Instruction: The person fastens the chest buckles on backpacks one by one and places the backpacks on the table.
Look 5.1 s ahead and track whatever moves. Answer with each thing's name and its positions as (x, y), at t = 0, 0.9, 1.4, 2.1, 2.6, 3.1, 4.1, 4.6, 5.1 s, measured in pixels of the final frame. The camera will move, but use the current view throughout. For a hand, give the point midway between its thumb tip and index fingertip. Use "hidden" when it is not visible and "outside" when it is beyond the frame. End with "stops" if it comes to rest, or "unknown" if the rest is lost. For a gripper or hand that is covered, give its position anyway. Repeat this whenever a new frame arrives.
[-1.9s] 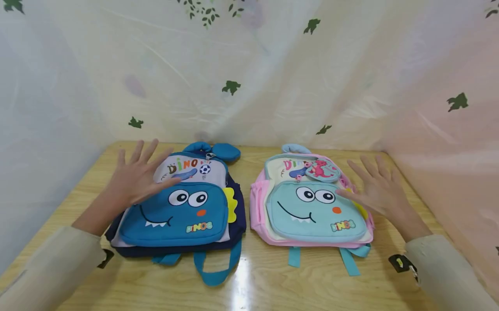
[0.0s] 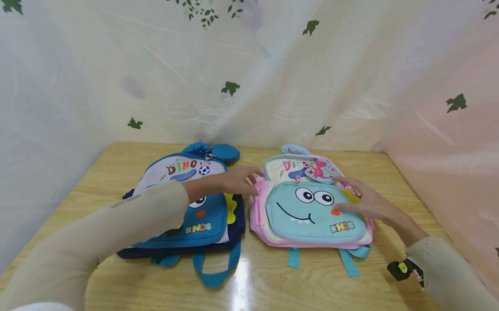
pink and mint dinosaur backpack: (310, 203) (310, 203) (310, 202) (307, 193) (304, 190) (304, 187) (296, 184) (301, 184) (309, 184)
left hand: (264, 186) (264, 185) (263, 181) (267, 159) (273, 147) (277, 133) (285, 115) (280, 114) (285, 115)
right hand: (333, 192) (332, 189) (333, 188) (331, 182) (320, 176) (307, 166) (300, 153) (307, 146) (317, 144)

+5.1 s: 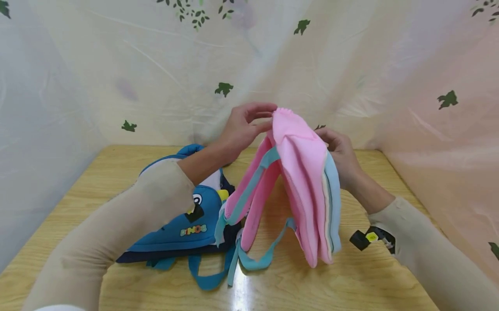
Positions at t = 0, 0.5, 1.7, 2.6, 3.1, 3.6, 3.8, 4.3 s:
pink and mint dinosaur backpack: (302, 183) (309, 185) (331, 184) (350, 184) (341, 183) (329, 185) (328, 187) (323, 191)
left hand: (277, 114) (283, 116) (293, 129) (278, 148) (275, 174) (274, 178) stops
right hand: (309, 144) (317, 124) (341, 126) (385, 125) (386, 130) (375, 137) (369, 143) (361, 165)

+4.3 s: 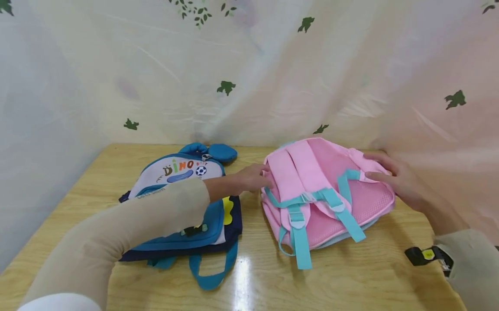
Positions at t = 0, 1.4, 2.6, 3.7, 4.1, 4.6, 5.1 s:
pink and mint dinosaur backpack: (325, 192) (313, 195) stops
left hand: (273, 177) (269, 173) (286, 173) (293, 199) (298, 199) stops
right hand: (365, 166) (350, 188) (341, 179) (311, 206) (313, 205) (317, 203) (318, 202)

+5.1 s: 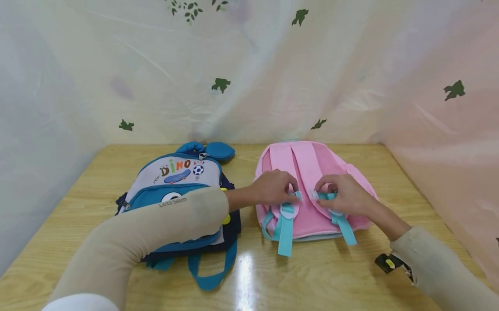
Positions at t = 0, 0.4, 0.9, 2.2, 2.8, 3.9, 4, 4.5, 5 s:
left hand: (299, 198) (298, 197) (296, 193) (295, 190) (296, 189) (297, 186) (298, 185) stops
right hand: (317, 199) (317, 197) (317, 195) (314, 192) (314, 191) (314, 189) stops

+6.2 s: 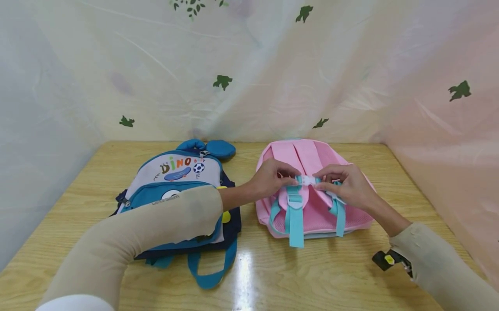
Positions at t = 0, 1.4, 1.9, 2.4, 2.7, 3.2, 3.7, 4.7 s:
left hand: (300, 178) (280, 176) (240, 166) (204, 161) (189, 160) (168, 160) (150, 165) (145, 179)
right hand: (315, 182) (313, 190) (309, 183) (293, 177) (277, 176) (255, 176) (243, 179) (228, 181)

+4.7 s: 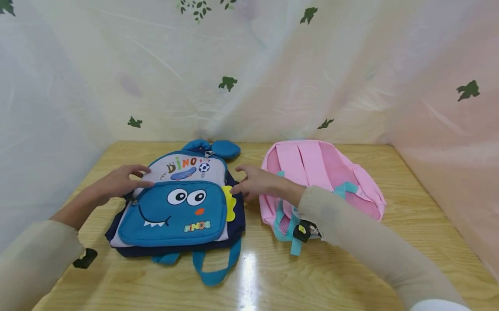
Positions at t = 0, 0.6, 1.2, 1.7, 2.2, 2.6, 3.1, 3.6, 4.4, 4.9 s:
blue dinosaur backpack: (179, 203) (179, 203) (187, 199) (201, 195) (210, 191) (213, 186) (202, 188) (195, 189) (187, 189) (190, 188)
left hand: (152, 178) (153, 182) (153, 179) (164, 179) (172, 180) (179, 180) (186, 169) (209, 138) (212, 126) (211, 130)
right hand: (233, 181) (229, 180) (234, 171) (245, 156) (252, 145) (254, 129) (251, 127) (248, 127) (240, 124) (242, 126)

